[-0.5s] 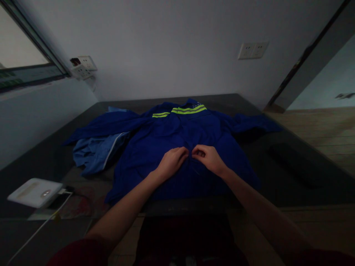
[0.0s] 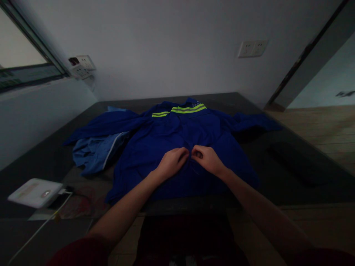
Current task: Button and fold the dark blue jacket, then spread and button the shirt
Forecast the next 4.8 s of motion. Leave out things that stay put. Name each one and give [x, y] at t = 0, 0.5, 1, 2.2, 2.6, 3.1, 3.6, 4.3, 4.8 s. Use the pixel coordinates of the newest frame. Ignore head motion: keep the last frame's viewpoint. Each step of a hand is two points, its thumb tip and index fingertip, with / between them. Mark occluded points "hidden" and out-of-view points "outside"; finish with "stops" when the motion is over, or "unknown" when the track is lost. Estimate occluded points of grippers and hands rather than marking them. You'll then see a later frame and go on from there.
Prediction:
left hand: [187, 155]/[189, 156] [187, 155]/[186, 157] [188, 155]/[184, 160] [186, 156]/[186, 158] [187, 155]/[187, 155] [186, 156]/[189, 151] [187, 156]/[190, 151] [184, 153]/[187, 147] [194, 178]/[191, 178]
right hand: [192, 157]/[193, 158] [190, 157]/[192, 159] [190, 153]/[192, 155] [190, 152]/[192, 155] [191, 152]/[192, 155] [192, 155]/[193, 156] [193, 151]/[195, 155] [197, 178]/[204, 173] [203, 146]/[204, 145]

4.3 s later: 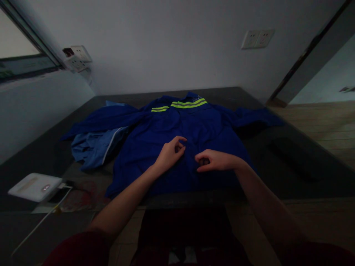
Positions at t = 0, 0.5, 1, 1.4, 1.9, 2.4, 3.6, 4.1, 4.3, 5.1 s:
left hand: [184, 148]/[187, 142] [194, 173]/[190, 173] [191, 179]/[189, 173] [193, 174]/[189, 174] [194, 161]/[190, 163] [193, 161]/[188, 163] [191, 153]/[190, 155] [189, 152]/[187, 154] stops
right hand: [197, 173]/[204, 169] [203, 141]/[204, 141] [201, 155]/[201, 146] [197, 154]/[202, 152] [212, 135]/[212, 132] [193, 152]/[195, 151] [195, 152]/[192, 151] [194, 150]/[192, 151] [195, 151]/[191, 151] [194, 153]/[192, 153]

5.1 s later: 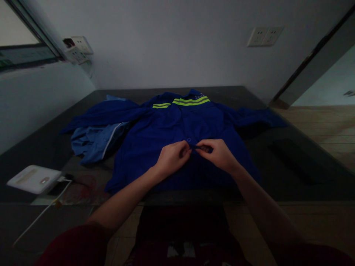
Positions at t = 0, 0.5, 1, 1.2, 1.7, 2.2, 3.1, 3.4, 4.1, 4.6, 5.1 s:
right hand: [196, 151]/[194, 151] [195, 152]/[191, 149] [193, 151]/[195, 151] [193, 150]/[195, 152] [194, 153]/[196, 154] [193, 150]/[197, 155] [194, 149]/[194, 149] [193, 150]/[196, 152] [192, 147]/[196, 151] [193, 148]/[195, 150] [194, 144]/[197, 148]

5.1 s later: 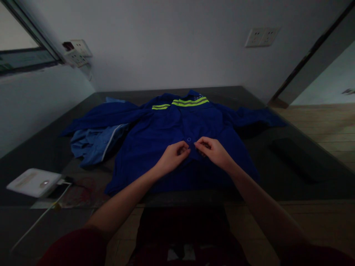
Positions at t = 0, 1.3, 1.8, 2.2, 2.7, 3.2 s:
left hand: [191, 150]/[189, 153] [191, 148]/[189, 150] [192, 153]/[190, 155] [165, 174]/[163, 174] [116, 188]/[128, 172] [131, 188]/[129, 177]
right hand: [194, 145]/[196, 149] [192, 161]/[196, 152] [204, 174]/[200, 162] [244, 172]/[241, 167] [253, 177]/[246, 161] [253, 170]/[249, 161]

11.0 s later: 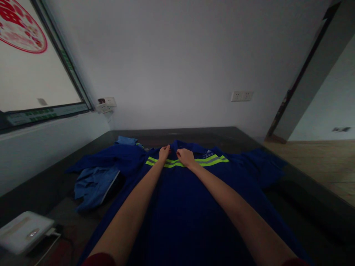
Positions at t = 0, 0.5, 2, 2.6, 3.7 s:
right hand: [178, 154]/[178, 155] [173, 164]/[173, 165] [203, 142]/[205, 142] [203, 144]/[200, 143] [177, 154]/[178, 152]

